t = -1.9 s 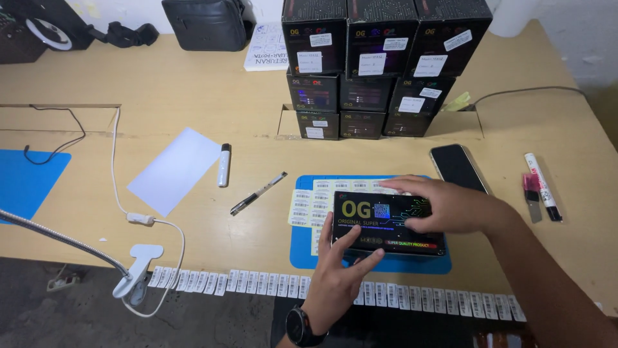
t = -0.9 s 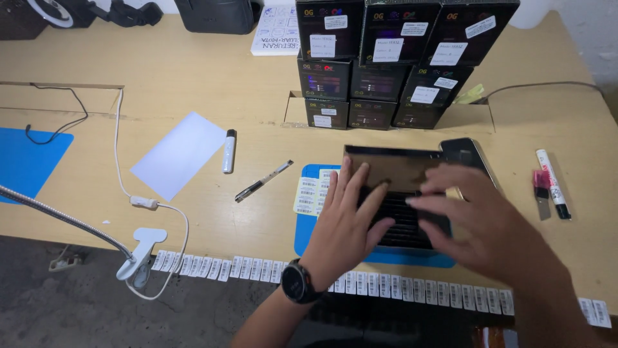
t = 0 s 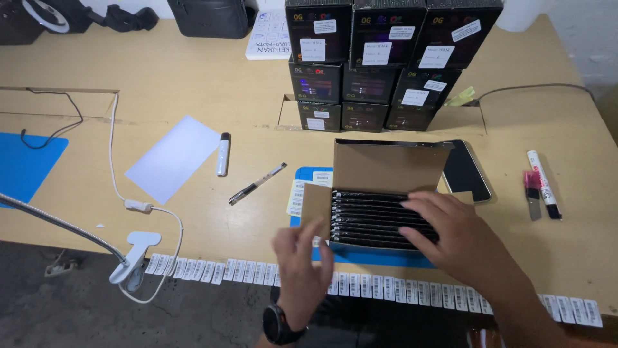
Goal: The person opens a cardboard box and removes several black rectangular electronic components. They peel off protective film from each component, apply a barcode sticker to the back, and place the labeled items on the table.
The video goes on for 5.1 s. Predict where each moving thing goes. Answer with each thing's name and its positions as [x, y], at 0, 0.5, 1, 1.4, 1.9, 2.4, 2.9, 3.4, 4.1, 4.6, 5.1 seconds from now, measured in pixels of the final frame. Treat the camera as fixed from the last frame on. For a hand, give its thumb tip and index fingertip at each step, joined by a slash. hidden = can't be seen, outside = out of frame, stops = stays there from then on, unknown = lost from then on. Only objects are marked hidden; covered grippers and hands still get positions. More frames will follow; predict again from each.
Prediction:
black OG cardboard box: [386, 208] [385, 215] [387, 207] [390, 211] [271, 167] [216, 220] [203, 223] [209, 213] [194, 219] [197, 216] [173, 217]
stack of black bubble-wrap packets: [377, 219] [373, 225] [363, 220] [399, 202] [431, 186] [404, 232] [392, 246] [302, 241] [272, 230] [265, 223] [254, 228]
left hand: [323, 242]/[321, 222] [397, 305]/[393, 255] [394, 289]/[395, 247] [373, 239]/[338, 163] [259, 207]/[220, 168] [208, 291]/[151, 256] [236, 272]/[209, 240] [249, 272]/[201, 248] [237, 281]/[182, 255] [237, 263]/[182, 236] [396, 324]/[344, 227]
right hand: [405, 234]/[404, 206] [397, 253]/[374, 194] [378, 246]/[372, 198] [386, 211]/[387, 189] [442, 175]/[435, 186] [420, 226]/[402, 220] [407, 241]/[387, 232] [306, 242]/[296, 241] [300, 227]/[306, 167] [280, 243]/[290, 217] [393, 283]/[397, 262]

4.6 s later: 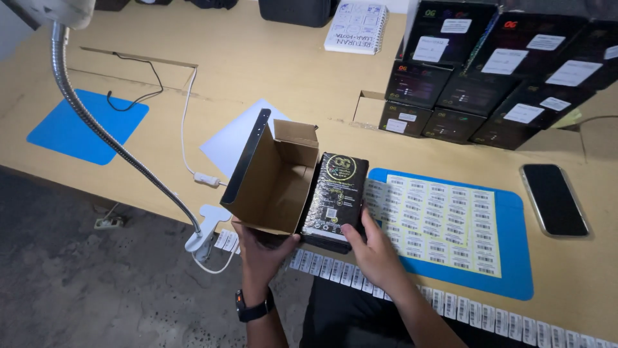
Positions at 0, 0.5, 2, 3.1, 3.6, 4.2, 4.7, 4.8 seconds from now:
black OG cardboard box: [273, 184] [262, 177] stops
black bubble-wrap sleeve: hidden [466, 238] [459, 228] [433, 218] stops
phone screen with orange flex cable: hidden hidden [599, 292] [428, 232] [409, 207] [428, 224] [439, 237] [445, 240]
left hand: [296, 235]/[249, 201] [471, 318]/[420, 217] [431, 270]/[445, 220] [427, 301]/[426, 228] [410, 263]/[407, 201] [430, 289]/[427, 221] [442, 290]/[442, 243] [445, 294]/[450, 257]
right hand: [344, 223]/[351, 201] [445, 284]/[451, 264] outside [461, 340]/[433, 298] outside/[422, 337] [461, 339]/[455, 320] [467, 324]/[465, 292] [479, 319]/[471, 291]

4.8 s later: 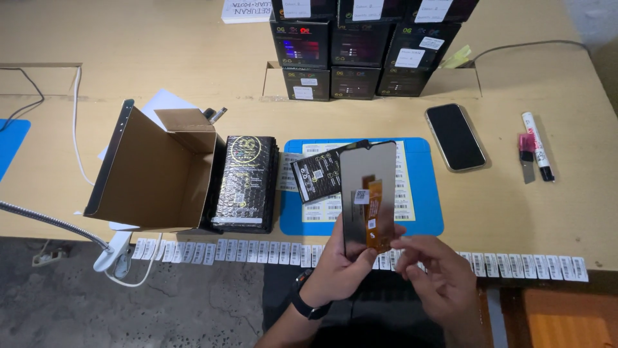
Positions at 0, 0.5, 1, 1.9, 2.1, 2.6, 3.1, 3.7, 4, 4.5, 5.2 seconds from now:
phone screen with orange flex cable: [369, 198] [416, 212] [409, 229] [346, 189] [352, 192] [366, 195] [367, 200] [380, 207] [393, 216] [383, 217] [382, 222]
left hand: [375, 250]/[376, 214] [394, 260]/[371, 203] [393, 277]/[402, 269] [358, 236]/[358, 219] [355, 243]/[358, 218] [355, 249]/[361, 232] [361, 250]/[366, 226] [372, 255]/[378, 244] [371, 263]/[377, 256] [366, 266]/[368, 258] [367, 272]/[367, 254]
right hand: [409, 265]/[399, 241] [420, 236]/[413, 221] [450, 190]/[459, 186] [354, 336]/[345, 331] outside/[454, 332] [450, 338]/[483, 314] [445, 336]/[435, 340] outside [423, 293]/[441, 292] [429, 311]/[419, 288] [417, 307]/[406, 315]

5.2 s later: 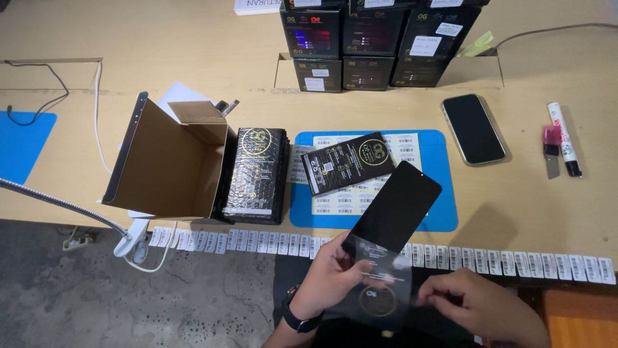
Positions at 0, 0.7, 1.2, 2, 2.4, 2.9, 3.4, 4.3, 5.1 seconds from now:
phone screen with orange flex cable: [394, 215] [398, 220] [394, 222] [409, 224] [404, 223] [401, 196] [407, 211] [391, 210] [394, 202]
left hand: [377, 265]/[378, 247] [392, 278]/[388, 249] [384, 266]/[389, 245] [385, 269]/[392, 238] [377, 259]/[394, 246] [376, 232]/[375, 245] [384, 243]/[398, 228] [381, 251]/[384, 228] [395, 251]/[390, 228]
right hand: [429, 303]/[416, 310] [420, 310]/[398, 307] [426, 278]/[421, 228] [459, 205]/[452, 182] [453, 187]/[451, 172] [404, 276]/[409, 274] [462, 175]/[465, 172] [492, 179]/[469, 175] [387, 241]/[387, 226]

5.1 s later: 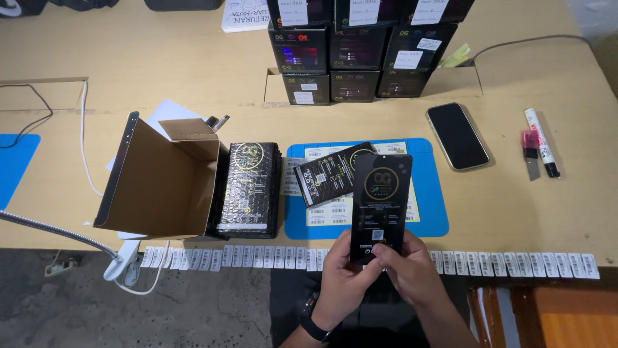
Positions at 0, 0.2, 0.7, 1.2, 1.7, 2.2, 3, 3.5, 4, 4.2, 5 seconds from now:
phone screen with orange flex cable: [380, 208] [386, 213] [394, 213] [397, 219] [399, 222] [402, 220] [383, 231] [385, 230] [388, 230] [386, 230] [392, 244]
left hand: [383, 255]/[377, 233] [386, 261]/[381, 240] [390, 266]/[381, 237] [368, 244]/[376, 249] [379, 244]/[377, 232] [348, 233]/[371, 225] [372, 240]/[382, 223] [367, 243]/[375, 222] [335, 227]/[377, 223] [367, 238]/[375, 230] [381, 251]/[388, 245]
right hand: [376, 246]/[376, 232] [389, 240]/[381, 236] [401, 234]/[393, 220] [399, 245]/[393, 232] [396, 249]/[393, 231] [400, 247]/[397, 229] [390, 255]/[382, 243] [391, 256]/[384, 239] [395, 254]/[389, 236] [393, 257]/[388, 239] [412, 214]/[405, 208]

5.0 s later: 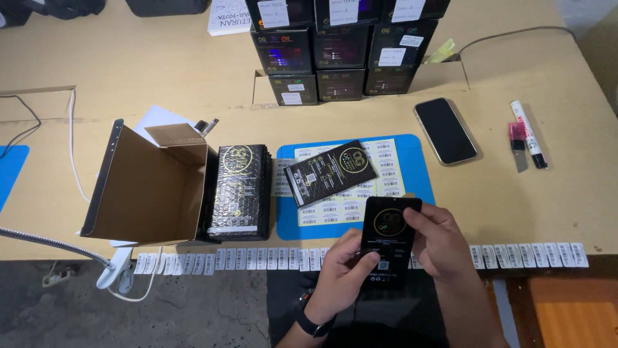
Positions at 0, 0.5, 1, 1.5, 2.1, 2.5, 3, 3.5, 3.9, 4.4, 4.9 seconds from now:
phone screen with orange flex cable: [388, 243] [391, 244] [390, 243] [390, 240] [388, 256] [407, 230] [396, 230] [410, 235] [398, 233] [387, 227] [376, 219]
white barcode sticker: [579, 254] [579, 254] [579, 254] [579, 254] [579, 254] [579, 254] [579, 254] [582, 247] [403, 246] [387, 242] [376, 229]
left hand: [376, 251]/[384, 244] [380, 253]/[387, 245] [379, 251]/[386, 244] [381, 252]/[387, 241] [375, 227]/[381, 214] [390, 254]/[383, 209] [393, 258]/[404, 235] [415, 281]/[415, 235] [394, 283]/[397, 223] [395, 277]/[396, 233] [369, 254]/[382, 215]
right hand: [408, 212]/[400, 206] [410, 212]/[400, 207] [406, 218]/[401, 204] [404, 218]/[398, 193] [391, 252]/[384, 230] [410, 228]/[414, 212] [597, 262]/[580, 269] [597, 259]/[587, 261] [398, 246]/[413, 251] [413, 233]/[454, 237] [450, 268]/[446, 226]

